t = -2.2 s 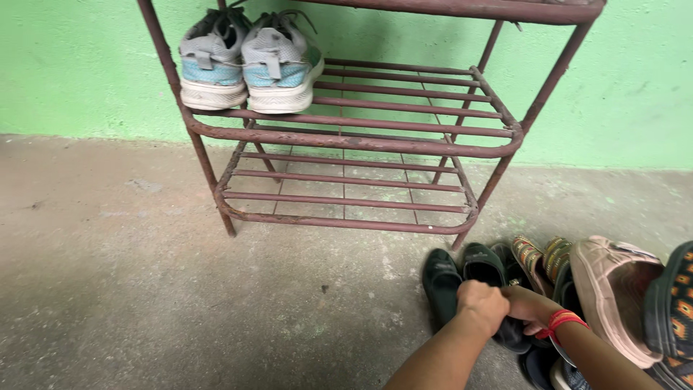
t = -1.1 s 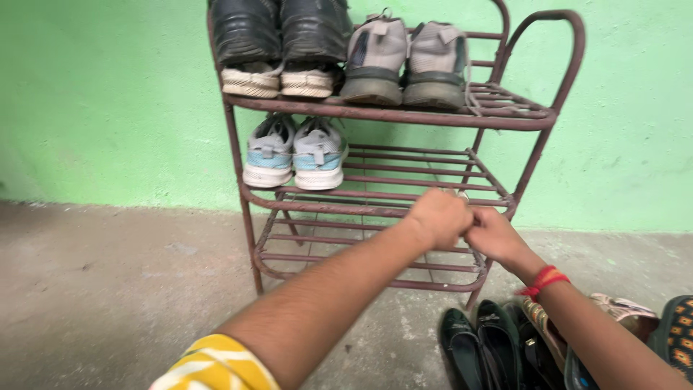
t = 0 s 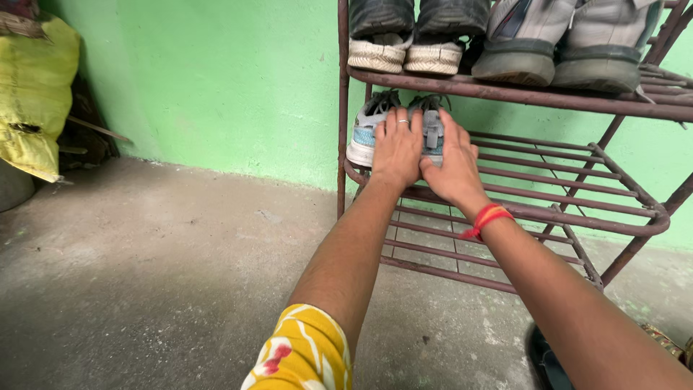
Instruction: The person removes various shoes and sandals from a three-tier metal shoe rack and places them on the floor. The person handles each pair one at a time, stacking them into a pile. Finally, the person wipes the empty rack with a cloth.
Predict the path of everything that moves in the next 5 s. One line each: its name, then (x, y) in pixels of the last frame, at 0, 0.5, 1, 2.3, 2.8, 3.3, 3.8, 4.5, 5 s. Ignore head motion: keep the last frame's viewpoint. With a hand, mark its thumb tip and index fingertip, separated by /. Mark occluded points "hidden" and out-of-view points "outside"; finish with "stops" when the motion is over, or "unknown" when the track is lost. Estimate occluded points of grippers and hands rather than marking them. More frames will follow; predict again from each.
white and blue sneaker with green stripes: (370, 130) (371, 134) (376, 133) (427, 168) (448, 184) (514, 216) (571, 231) outside outside
white and blue sneaker with green stripes: (431, 128) (426, 137) (428, 136) (513, 153) (545, 177) (616, 187) outside outside outside
left hand: (416, 159)/(414, 113) (407, 164)/(392, 122) (394, 140)/(393, 126) (509, 188)/(505, 172) (542, 186)/(540, 178) (633, 237)/(629, 227) outside/(686, 239) outside outside
right hand: (425, 161)/(444, 111) (414, 160)/(447, 114) (407, 170)/(451, 125) (508, 204)/(526, 135) (535, 205)/(550, 178) (635, 256)/(650, 235) (682, 267)/outside outside outside

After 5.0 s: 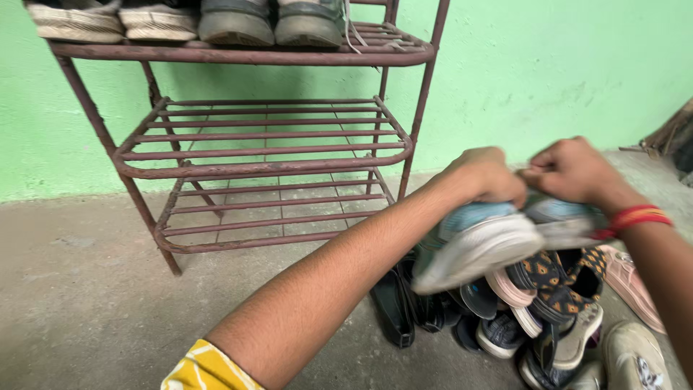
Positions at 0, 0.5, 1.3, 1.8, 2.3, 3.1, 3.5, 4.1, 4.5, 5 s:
white and blue sneaker with green stripes: (471, 244) (440, 265) (401, 308) (350, 248) stops
white and blue sneaker with green stripes: (558, 220) (485, 247) (424, 250) (379, 248) stops
grey sneaker with dark sole: (236, 22) (236, 22) (236, 22) (236, 22) (236, 22) (236, 22) (236, 22) outside outside outside
grey sneaker with dark sole: (310, 23) (310, 23) (310, 23) (310, 23) (310, 23) (310, 23) (310, 23) outside outside outside
left hand: (517, 206)/(492, 192) (466, 246)/(462, 230) (432, 299)/(430, 289) (403, 245)/(408, 234) (370, 169)/(374, 153) (266, 58)/(259, 23) (243, 15)/outside (258, 50)/outside (251, 58)/outside (252, 39)/outside
right hand: (529, 177)/(554, 184) (472, 223)/(473, 217) (433, 261)/(437, 256) (425, 228)/(424, 225) (379, 171)/(381, 164) (313, 85)/(316, 61) (289, 44)/outside (274, 53)/outside (276, 49)/outside (279, 37)/outside

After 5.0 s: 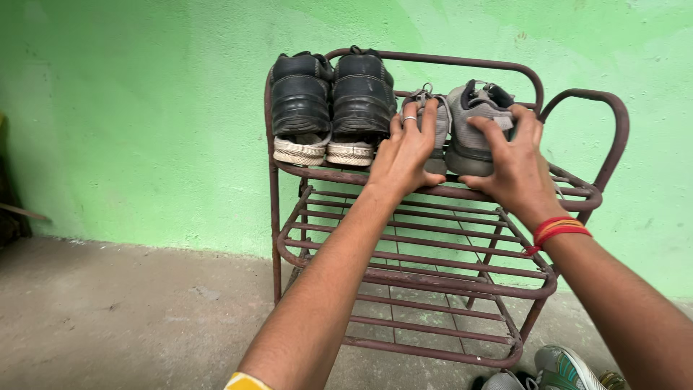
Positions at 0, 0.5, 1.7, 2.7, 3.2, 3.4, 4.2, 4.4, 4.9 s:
grey sneaker with dark sole: (426, 128) (468, 95) (630, 198) outside outside outside outside outside outside
grey sneaker with dark sole: (481, 128) (522, 136) outside outside outside outside outside outside outside
left hand: (437, 181)/(429, 99) (473, 169)/(487, 79) (623, 311)/(688, 216) outside outside outside outside outside outside
right hand: (466, 184)/(472, 120) (493, 183)/(522, 121) outside outside outside outside outside outside outside

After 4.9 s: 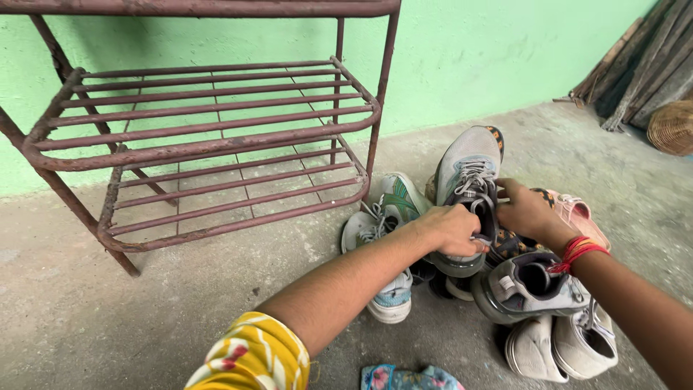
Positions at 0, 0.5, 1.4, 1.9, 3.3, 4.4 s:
grey sneaker with dark sole: (468, 197) (437, 205) (417, 212) (403, 212) (453, 289) (437, 250)
left hand: (488, 252)/(469, 239) (459, 245)/(422, 241) (386, 245)/(388, 228) (376, 221)/(361, 219) (443, 266)/(410, 235) (311, 141)/(317, 105)
right hand: (501, 208)/(498, 181) (457, 204)/(459, 184) (398, 202)/(425, 184) (415, 183)/(415, 186) (459, 242)/(473, 242) (320, 129)/(324, 115)

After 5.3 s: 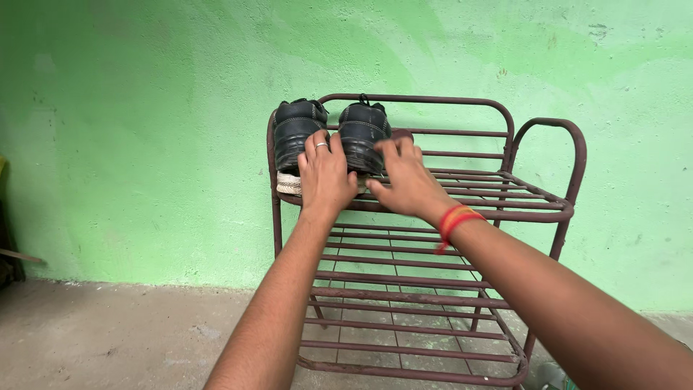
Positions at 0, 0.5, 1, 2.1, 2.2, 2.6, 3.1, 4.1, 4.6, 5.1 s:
black leather lace-up shoe: (299, 132) (305, 139) (310, 139) (328, 127) (335, 128) (363, 124) (383, 140) (511, 192) (403, 349) outside
black leather lace-up shoe: (364, 134) (361, 144) (368, 145) (381, 146) (392, 149) (419, 156) (447, 164) (584, 236) (504, 388) outside
left hand: (353, 174)/(335, 134) (327, 180)/(311, 106) (316, 181)/(320, 112) (335, 176)/(348, 127) (341, 181)/(354, 130) (375, 180)/(386, 168) (404, 210)/(415, 203) (602, 218)/(581, 67) (478, 346)/(436, 271) outside
right hand: (371, 183)/(381, 142) (349, 174)/(364, 106) (365, 190)/(381, 114) (384, 198)/(390, 122) (395, 204)/(400, 126) (414, 215)/(435, 142) (440, 237)/(446, 176) (625, 335)/(671, 190) outside/(488, 320) outside

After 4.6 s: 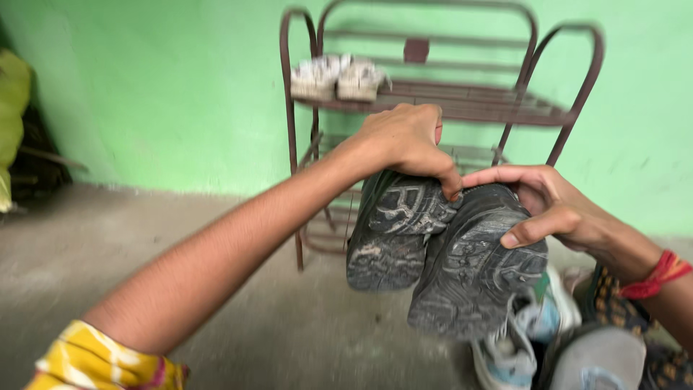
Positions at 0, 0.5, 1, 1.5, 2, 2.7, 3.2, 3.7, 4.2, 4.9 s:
black leather lace-up shoe: (395, 227) (382, 311) (381, 324) (375, 343) (378, 301) stops
black leather lace-up shoe: (476, 265) (437, 323) (430, 344) (430, 347) (425, 302) stops
worn white knit sneaker: (315, 78) (315, 78) (315, 78) (315, 78) (315, 78) (315, 78) (315, 78) (307, 91) (311, 83) (308, 62)
worn white knit sneaker: (361, 81) (361, 81) (361, 81) (361, 81) (361, 81) (361, 81) (361, 81) (343, 90) (343, 84) (352, 67)
left hand: (447, 199)/(423, 151) (397, 337)/(406, 274) (375, 386)/(394, 336) (361, 389)/(386, 386) (431, 276)/(427, 268) (459, 124)/(468, 115) (353, 102)/(337, 71) (340, 113)/(323, 88) (336, 107)/(312, 74) (331, 100)/(317, 79)
right hand: (513, 244)/(462, 190) (443, 362)/(412, 307) outside/(413, 346) (435, 389)/(415, 372) (448, 272)/(444, 262) (470, 124)/(466, 116) (380, 118)/(389, 93) (344, 112)/(360, 75) (338, 108)/(364, 86) (349, 95)/(372, 76)

